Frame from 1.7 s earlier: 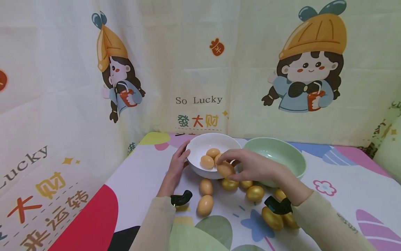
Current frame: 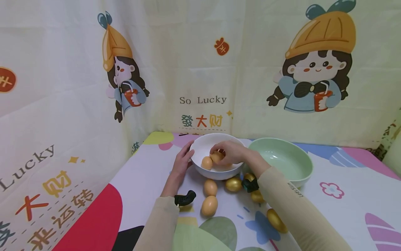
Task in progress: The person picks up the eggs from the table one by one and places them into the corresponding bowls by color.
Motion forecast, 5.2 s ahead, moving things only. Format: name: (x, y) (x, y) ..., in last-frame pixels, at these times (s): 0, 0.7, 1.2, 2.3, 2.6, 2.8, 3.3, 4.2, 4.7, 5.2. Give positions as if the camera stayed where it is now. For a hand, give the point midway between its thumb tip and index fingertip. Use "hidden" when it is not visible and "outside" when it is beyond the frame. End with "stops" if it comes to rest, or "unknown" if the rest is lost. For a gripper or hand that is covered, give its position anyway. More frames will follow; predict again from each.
right hand: (215, 161) (214, 165) (216, 160) (218, 158) (217, 161) (217, 162) (212, 176) (206, 210) (206, 212) (206, 213)

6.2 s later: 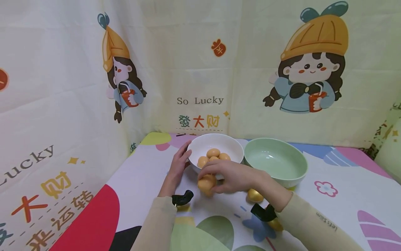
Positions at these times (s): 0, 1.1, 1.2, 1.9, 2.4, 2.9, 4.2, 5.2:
brown egg: (206, 184) (214, 155) (215, 154) (219, 148) (218, 148) (219, 151) (219, 155) (219, 155)
right hand: (205, 188) (213, 157) (213, 156) (218, 149) (217, 150) (217, 153) (216, 152) (218, 146)

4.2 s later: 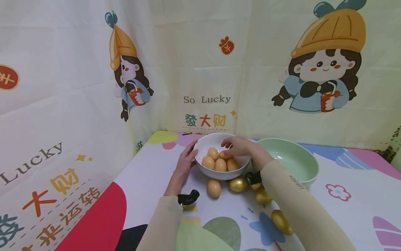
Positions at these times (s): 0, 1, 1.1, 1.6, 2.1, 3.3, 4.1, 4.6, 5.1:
right hand: (222, 152) (225, 146) (224, 147) (219, 152) (216, 164) (212, 194) (213, 196) (212, 197) (213, 200)

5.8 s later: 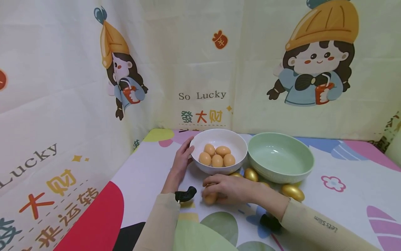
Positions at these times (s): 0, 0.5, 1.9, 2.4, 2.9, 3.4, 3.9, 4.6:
brown egg: (210, 197) (210, 198) (215, 159) (215, 149) (215, 147) (215, 149) (213, 151) (215, 154)
right hand: (210, 203) (210, 203) (213, 162) (212, 151) (213, 148) (212, 150) (211, 153) (212, 154)

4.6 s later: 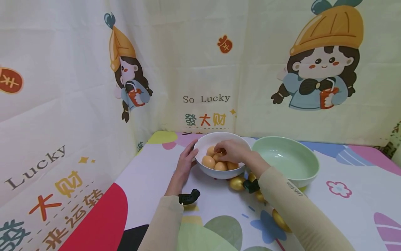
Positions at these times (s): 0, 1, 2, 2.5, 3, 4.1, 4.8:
right hand: (216, 157) (220, 149) (234, 150) (243, 149) (257, 151) (305, 151) (321, 150)

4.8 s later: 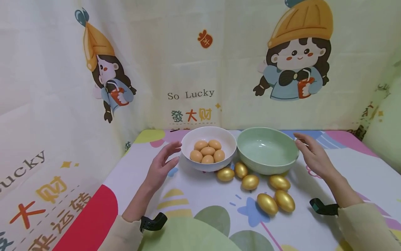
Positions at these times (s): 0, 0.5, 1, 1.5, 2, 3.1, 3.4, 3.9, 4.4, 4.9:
golden egg: (226, 174) (226, 174) (226, 174) (226, 174) (226, 174) (229, 180) (232, 184) stops
left hand: (178, 151) (191, 163) (205, 171) (222, 180) (234, 179) (235, 181) (236, 184) (238, 189) stops

